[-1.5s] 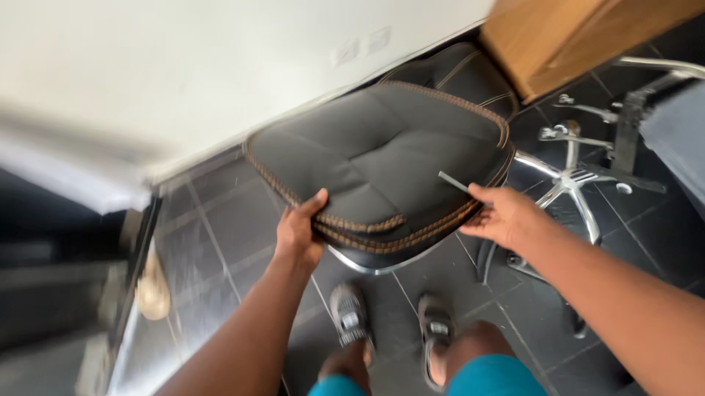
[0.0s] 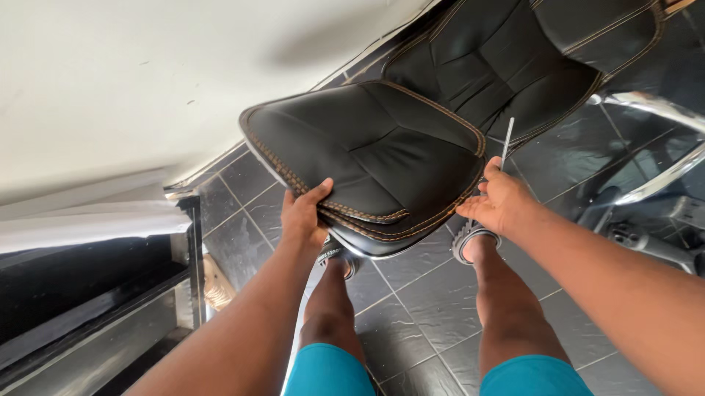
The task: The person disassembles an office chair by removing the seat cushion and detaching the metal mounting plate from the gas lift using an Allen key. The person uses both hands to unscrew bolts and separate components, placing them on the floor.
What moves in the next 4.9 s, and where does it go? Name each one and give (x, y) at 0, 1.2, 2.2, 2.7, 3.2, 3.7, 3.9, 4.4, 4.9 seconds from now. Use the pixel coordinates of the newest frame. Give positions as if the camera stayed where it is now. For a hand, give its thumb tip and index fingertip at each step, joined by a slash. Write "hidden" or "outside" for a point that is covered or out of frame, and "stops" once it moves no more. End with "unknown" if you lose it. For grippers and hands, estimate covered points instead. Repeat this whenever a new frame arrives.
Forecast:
black leather seat cushion: (363, 163) (332, 201) (307, 199) (287, 230) stops
silver Allen key: (507, 143) (428, 134) (327, 161) (320, 177) (292, 194) (406, 292) (490, 352) outside outside
left hand: (328, 183)/(310, 173) (296, 228)/(280, 218) (268, 235)/(258, 224) (252, 222)/(249, 221) (274, 224)/(284, 213) (410, 292)/(421, 271) (507, 356)/(516, 335) outside outside
right hand: (496, 157)/(480, 183) (423, 150)/(418, 183) (326, 170)/(329, 191) (324, 182)/(329, 194) (333, 197)/(336, 202) (465, 314)/(453, 288) (542, 378)/(525, 349) outside outside

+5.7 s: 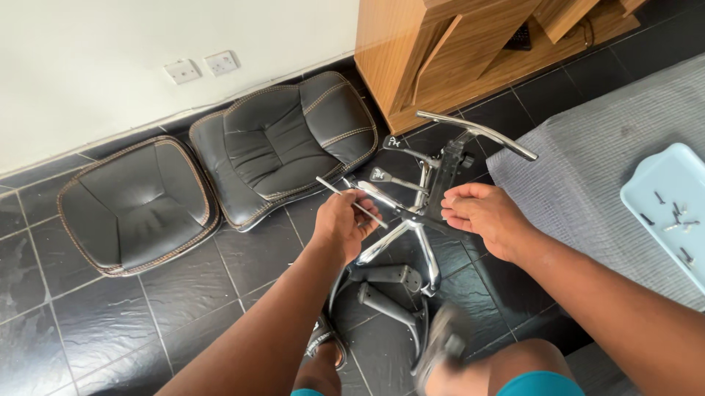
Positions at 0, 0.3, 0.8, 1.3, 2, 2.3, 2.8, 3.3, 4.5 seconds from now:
silver Allen key: (352, 202) (360, 229) (368, 260) (372, 258) (370, 277) (321, 300) (209, 392) outside outside
chrome wheeled chair base with gas lift and mounting plate: (430, 198) (430, 198) (426, 214) (420, 226) (404, 207) (345, 229) (216, 312) (167, 385) outside
left hand: (352, 196)/(361, 198) (379, 207)/(384, 209) (379, 253)/(377, 248) (397, 263)/(396, 254) (390, 273)/(389, 263) (341, 294)/(337, 282) (228, 369)/(211, 370) outside outside
right hand: (451, 199)/(446, 198) (465, 192)/(466, 183) (489, 153)/(491, 149) (473, 142)/(485, 151) (438, 105)/(455, 108) (349, 127)/(359, 123) (186, 219)/(193, 216) (126, 307)/(120, 300) (330, 343)/(315, 320)

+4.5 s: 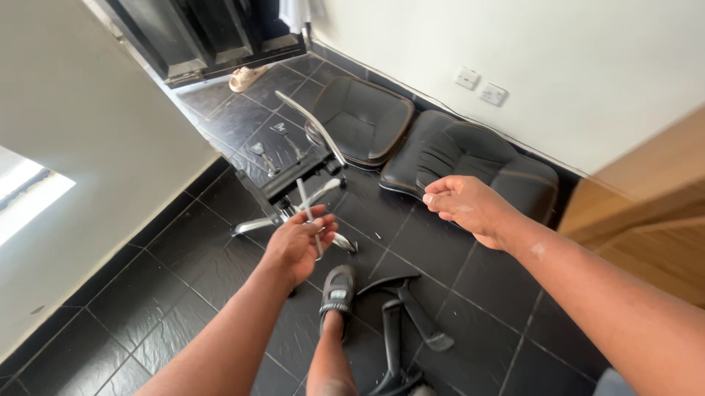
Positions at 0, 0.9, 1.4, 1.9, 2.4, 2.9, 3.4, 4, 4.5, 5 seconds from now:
silver Allen key: (308, 216) outside outside (267, 372) (318, 260) (239, 240) (138, 334) outside outside outside
left hand: (320, 222)/(323, 210) (334, 315)/(343, 306) (290, 345)/(302, 337) (312, 287)/(323, 280) (311, 231)/(318, 236) (297, 240)/(307, 236) (262, 303)/(270, 301) (259, 342)/(270, 342) (258, 356)/(271, 355) (210, 376)/(221, 373)
right hand: (431, 202)/(428, 197) (435, 360)/(432, 339) outside/(362, 381) (414, 336)/(411, 325) (466, 295)/(459, 286) (367, 301)/(374, 290) (260, 328)/(272, 315) (265, 380)/(275, 366) (264, 387)/(273, 374) (241, 391)/(249, 386)

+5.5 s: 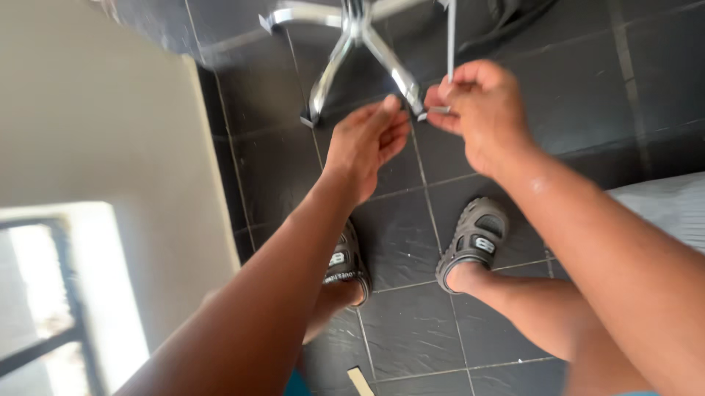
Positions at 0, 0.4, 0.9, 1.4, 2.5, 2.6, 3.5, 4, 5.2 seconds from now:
silver Allen key: (451, 49) (362, 172) (382, 173) (380, 194) stops
chrome wheeled chair base with gas lift and mounting plate: (355, 27) (355, 27) (355, 27) (340, 46) outside outside outside outside outside
left hand: (392, 108)/(400, 118) (361, 136)/(374, 137) (353, 139)/(369, 136) (335, 134)/(341, 132) (337, 129)/(336, 108) (342, 128)/(343, 113) (289, 116)/(300, 110) (294, 101)/(294, 85) (287, 114)/(292, 95)
right hand: (444, 98)/(447, 93) (393, 144)/(396, 141) (401, 147)/(405, 142) (375, 159)/(387, 153) (384, 106)/(391, 107) (385, 108)/(388, 111) (399, 106)/(381, 89) (372, 149)/(362, 127) (375, 135)/(381, 113)

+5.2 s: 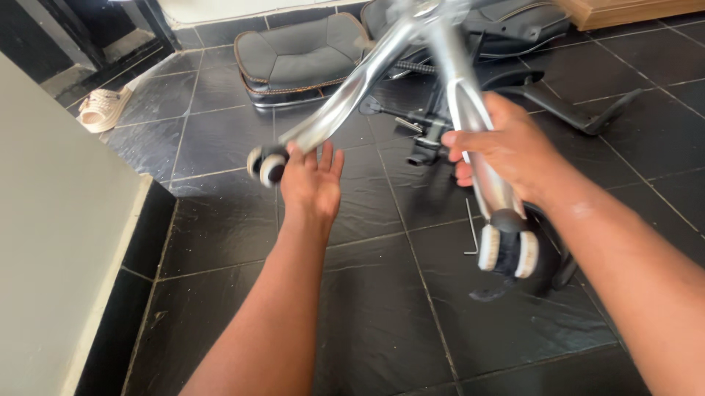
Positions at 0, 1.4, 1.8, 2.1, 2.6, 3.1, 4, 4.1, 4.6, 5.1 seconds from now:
chrome wheeled chair base with gas lift and mounting plate: (430, 24) (362, 116) (360, 116) (366, 110) (345, 110) (331, 167) (357, 176) (362, 171) (386, 168) (390, 166)
left hand: (295, 145)/(305, 140) (409, 113)/(394, 140) (391, 124)/(388, 136) (390, 120)/(388, 126) (361, 129)/(371, 135) (386, 199)/(389, 204) (375, 176)/(358, 151) (380, 171)/(364, 143) (394, 184)/(372, 147) (391, 183)/(387, 158)
right hand: (446, 141)/(453, 117) (404, 172)/(423, 165) (403, 181)/(423, 170) (405, 179)/(422, 171) (371, 209)/(386, 205) (421, 259)/(417, 234) (374, 180)/(375, 132) (374, 172)/(367, 130) (391, 168)/(382, 135) (402, 171)/(399, 133)

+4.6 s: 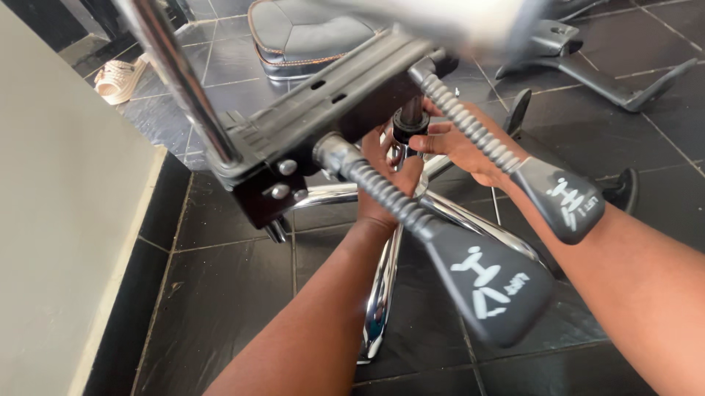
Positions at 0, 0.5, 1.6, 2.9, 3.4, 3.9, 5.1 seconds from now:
chrome wheeled chair base with gas lift and mounting plate: (405, 148) (408, 148) (400, 148) (365, 158) (372, 157) (377, 157) (391, 150)
left hand: (413, 166)/(390, 128) (410, 165)/(405, 141) (430, 134)/(386, 114) (278, 58)/(315, 101) (344, 109)/(371, 113) (351, 118)/(377, 123) (431, 138)/(384, 117)
right hand: (411, 148)/(402, 114) (421, 152)/(420, 113) (450, 117)/(445, 76) (386, 153)/(376, 98) (383, 135)/(377, 114) (392, 122)/(382, 130) (376, 170)/(383, 160)

